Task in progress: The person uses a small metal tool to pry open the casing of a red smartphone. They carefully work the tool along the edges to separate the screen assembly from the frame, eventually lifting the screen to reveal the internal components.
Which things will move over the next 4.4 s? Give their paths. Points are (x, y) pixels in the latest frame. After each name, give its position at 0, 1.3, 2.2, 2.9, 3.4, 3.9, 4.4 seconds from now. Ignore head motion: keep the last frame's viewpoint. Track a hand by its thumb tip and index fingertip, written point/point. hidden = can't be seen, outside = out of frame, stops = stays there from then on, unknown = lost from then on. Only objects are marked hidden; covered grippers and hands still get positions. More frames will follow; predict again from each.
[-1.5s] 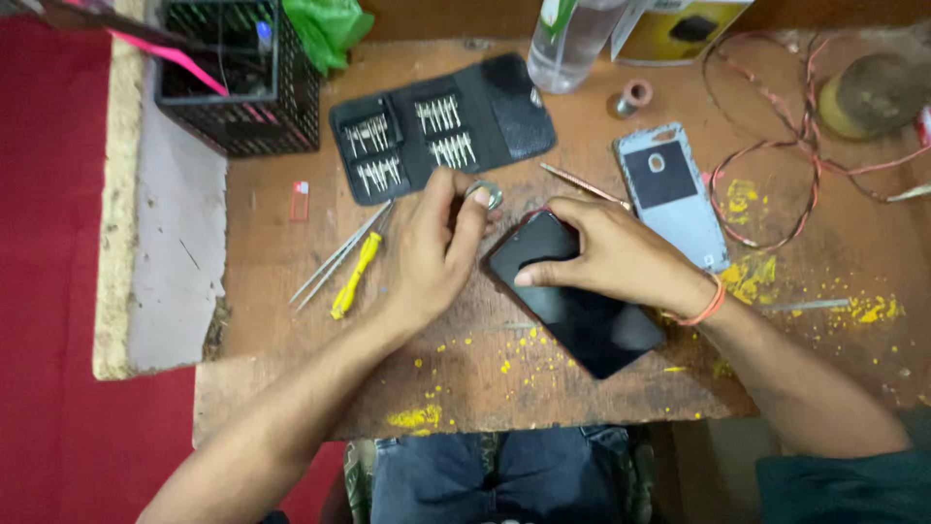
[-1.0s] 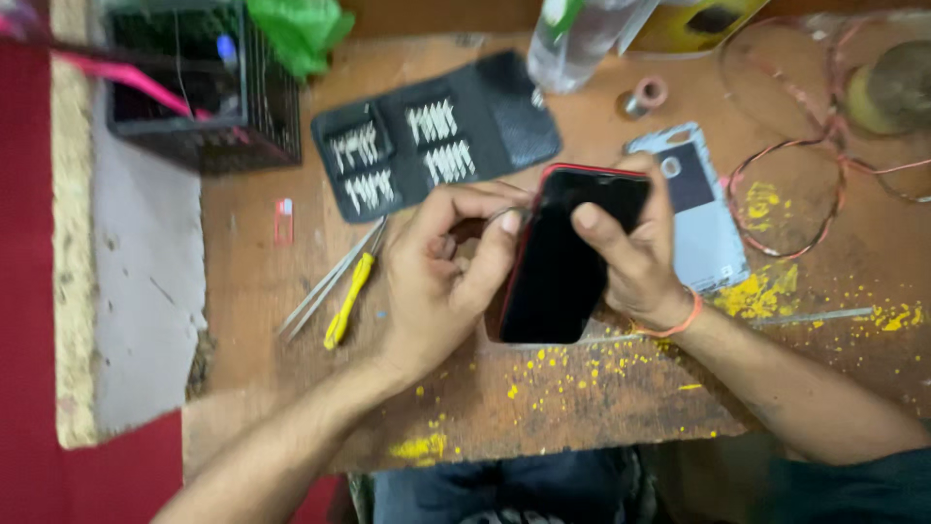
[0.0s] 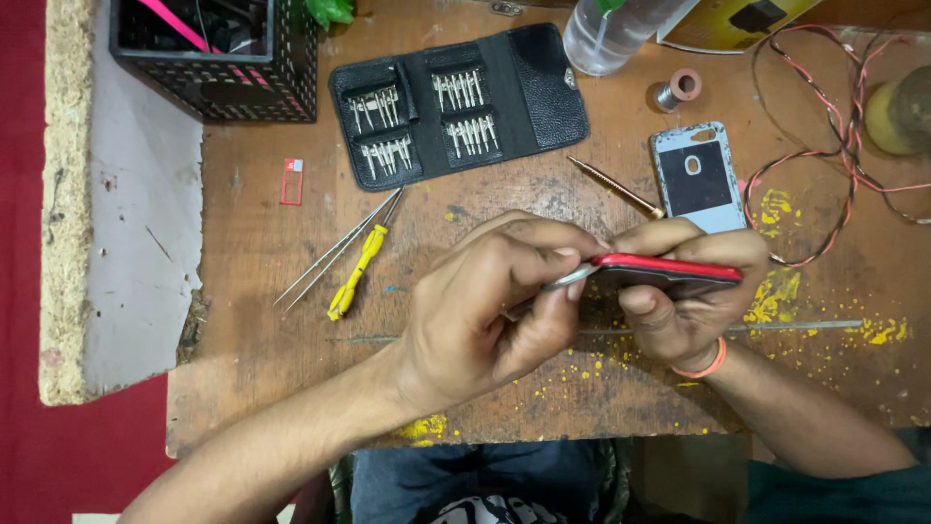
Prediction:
red smartphone: (662, 279) (663, 294) (666, 330) (630, 321) (615, 303) (606, 287) (606, 288)
left hand: (577, 284)/(553, 263) (583, 298)/(552, 273) (583, 306)/(570, 329) (573, 300)/(565, 315) (545, 301)/(545, 261) (526, 299)/(516, 279) (526, 301)/(526, 278)
right hand: (637, 300)/(692, 251) (638, 318)/(697, 287) (614, 332)/(664, 316) (604, 321)/(632, 301) (586, 311)/(629, 283) (604, 288)/(598, 254) (610, 298)/(590, 260)

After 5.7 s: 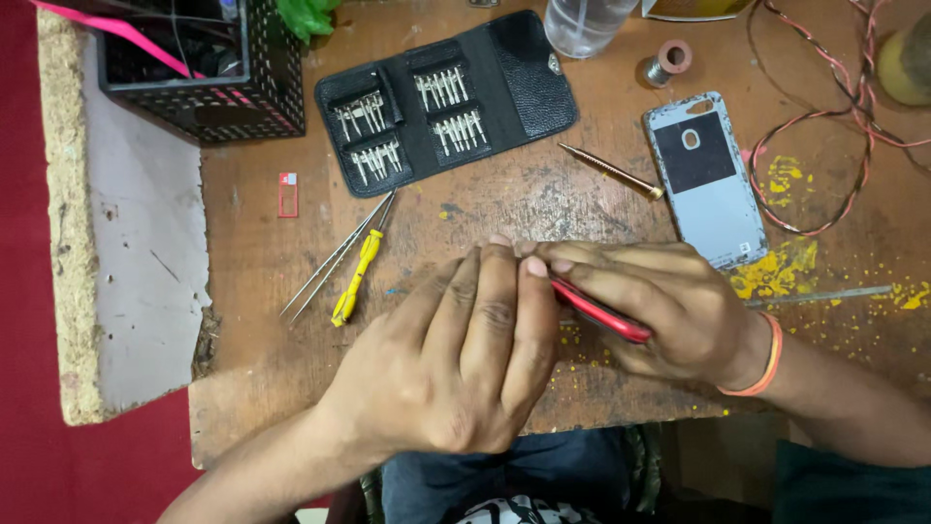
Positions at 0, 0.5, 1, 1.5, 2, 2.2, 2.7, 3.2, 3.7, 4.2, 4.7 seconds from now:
red smartphone: (596, 309) (596, 291) (622, 278) (634, 276) (594, 303) (589, 303) (583, 274) (596, 275) (654, 260) (624, 253) (593, 256)
small round metal pry disc: hidden (543, 294) (525, 290) (524, 288) (507, 256) (501, 256) (508, 259) (520, 277) (532, 305) (522, 299) hidden
left hand: (535, 313)/(522, 249) (523, 298)/(509, 282) (515, 297)/(499, 272) (525, 294)/(513, 267) (513, 268)/(519, 232) (513, 267)/(515, 231) (521, 266)/(520, 245) (534, 287)/(521, 251) (545, 321)/(543, 274) (544, 315)/(562, 279) (536, 292)/(531, 233)
right hand: (583, 303)/(577, 268) (579, 291)/(588, 262) (603, 297)/(627, 261) (617, 299)/(638, 261) (623, 275)/(604, 249) (620, 284)/(610, 268) (628, 284)/(582, 258) (645, 307)/(573, 272) (724, 236)/(661, 246) (709, 237)/(642, 248) (661, 249)/(606, 246)

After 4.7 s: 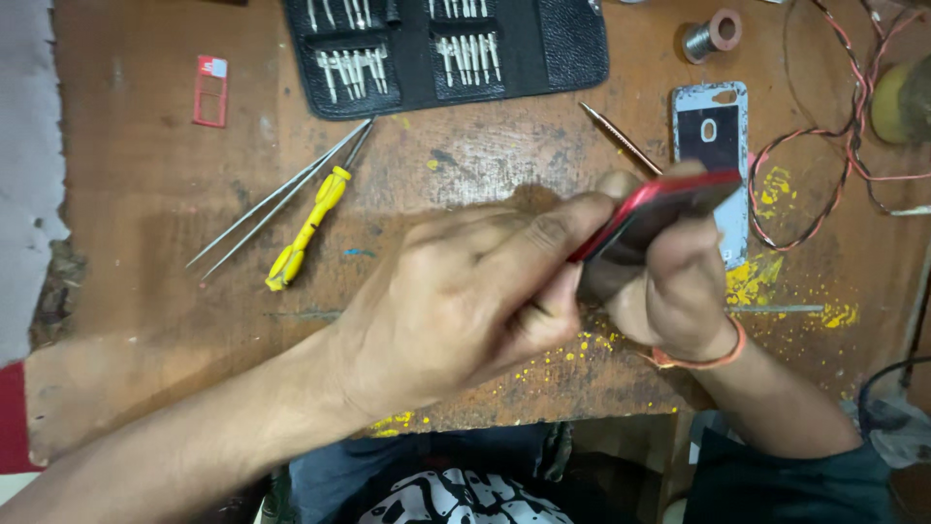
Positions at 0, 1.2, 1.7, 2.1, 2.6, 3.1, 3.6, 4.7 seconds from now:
red smartphone: (643, 233) (647, 262) (594, 283) (586, 288) (595, 284) (596, 274) (597, 272) (602, 267)
left hand: (575, 270)/(602, 196) (578, 295)/(619, 242) (564, 266)/(585, 203) (536, 243)/(558, 218) (550, 254)/(579, 200) (553, 237)/(579, 193) (556, 237)/(581, 178) (555, 256)/(586, 177)
right hand: (712, 235)/(634, 218) (674, 292)/(635, 243) (628, 239)/(577, 202) (614, 249)/(563, 227) (631, 222)/(577, 197) (634, 207)/(576, 196) (642, 210)/(574, 194) (654, 191)/(587, 183)

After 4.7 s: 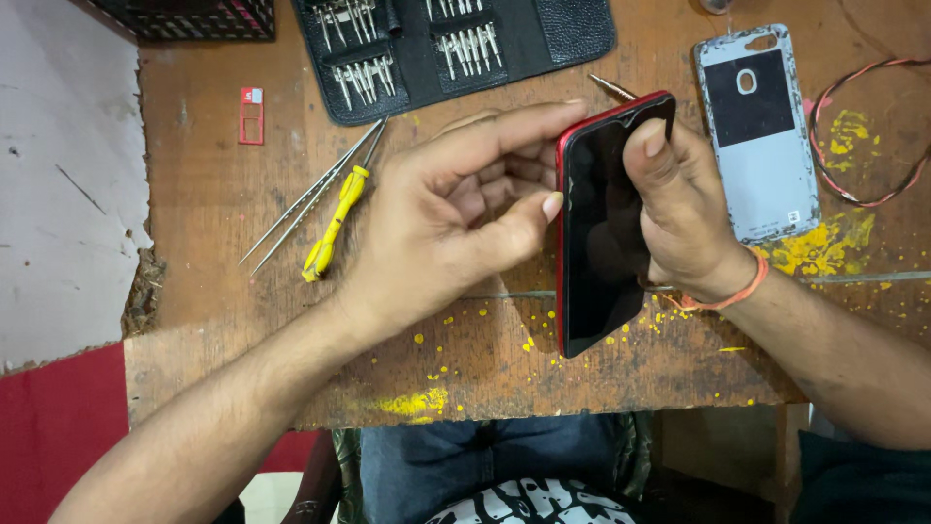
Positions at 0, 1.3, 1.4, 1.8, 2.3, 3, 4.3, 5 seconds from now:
red smartphone: (608, 226) (604, 225) (598, 229) (596, 227) (602, 230) (601, 230) (586, 230) (597, 237)
left hand: (542, 211)/(564, 128) (544, 212)/(565, 125) (543, 214)/(559, 133) (533, 212)/(555, 119) (544, 215)/(571, 115) (553, 234)/(568, 126) (518, 187)/(526, 152) (527, 196)/(539, 176)
right hand: (655, 140)/(595, 151) (657, 139)/(600, 162) (651, 149)/(596, 155) (653, 143)/(593, 163) (663, 142)/(584, 144) (667, 144)/(600, 143) (618, 152)/(579, 154) (626, 158)/(576, 164)

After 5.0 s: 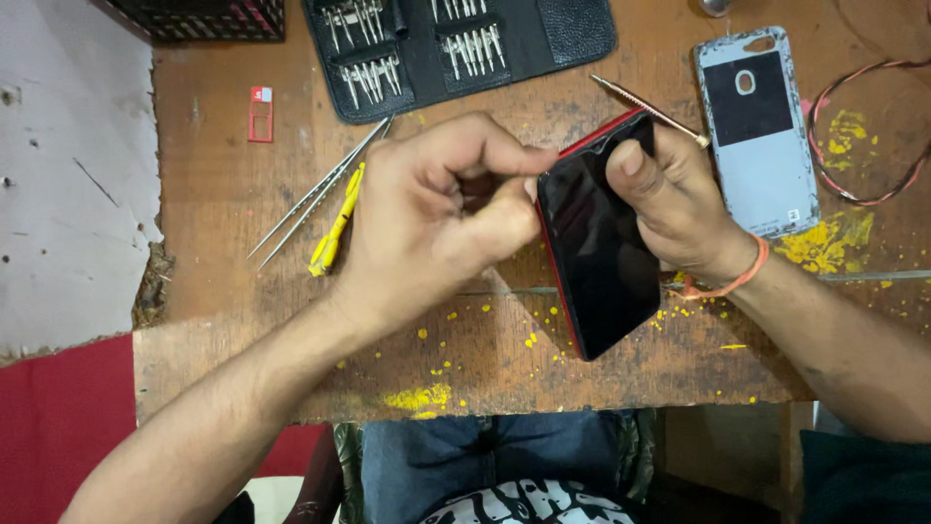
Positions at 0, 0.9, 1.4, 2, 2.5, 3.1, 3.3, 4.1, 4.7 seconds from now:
red smartphone: (599, 236) (629, 230) (640, 233) (654, 257) (663, 269) (661, 279) (658, 297) (646, 236) (656, 244)
left hand: (530, 195)/(542, 175) (555, 233)/(579, 177) (558, 234)/(593, 182) (559, 285)/(583, 248) (560, 301)/(615, 222) (569, 270)/(609, 215) (558, 293)/(615, 226) (570, 233)/(607, 195) (561, 277)/(580, 258)
right hand: (627, 158)/(579, 165) (629, 176)/(606, 192) (639, 183)/(605, 188) (642, 257)/(637, 240) (645, 281)/(637, 254) (642, 308)/(613, 255) (614, 341)/(617, 296) (654, 258)/(664, 208) (693, 256)/(639, 225)

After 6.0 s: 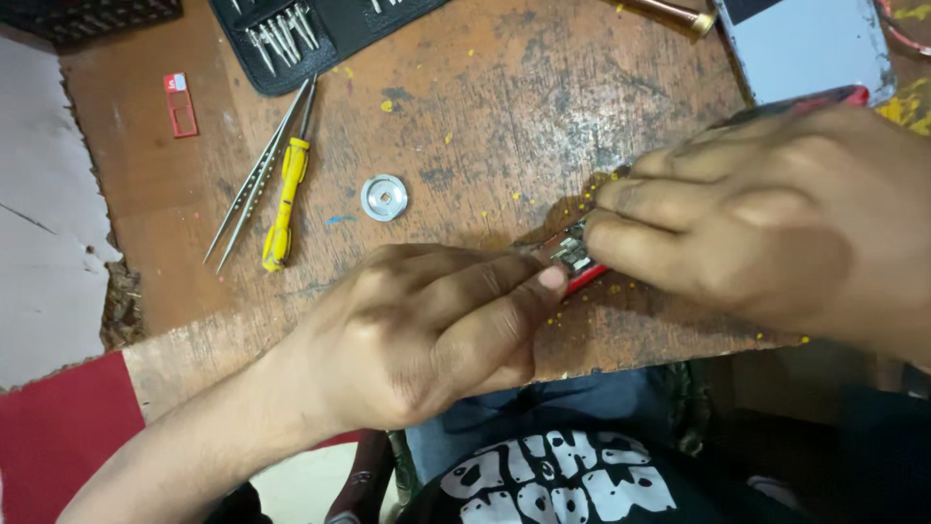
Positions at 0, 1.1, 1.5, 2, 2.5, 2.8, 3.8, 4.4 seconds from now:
red smartphone: (698, 189) (610, 185) (648, 129) (720, 181) (729, 190) (730, 212) (692, 245) (755, 286)
left hand: (538, 356)/(554, 270) (470, 282)/(499, 230) (517, 288)/(535, 236) (535, 313)/(539, 290) (538, 329)/(533, 299) (559, 332)/(522, 321) (549, 349)/(550, 275) unknown
right hand: (661, 275)/(614, 225) (635, 166)/(686, 34) (667, 35)/outside (770, 83)/(824, 51) (849, 74)/(813, 75) (831, 122)/(794, 97) (726, 255)/(792, 137) (714, 289)/(802, 189)

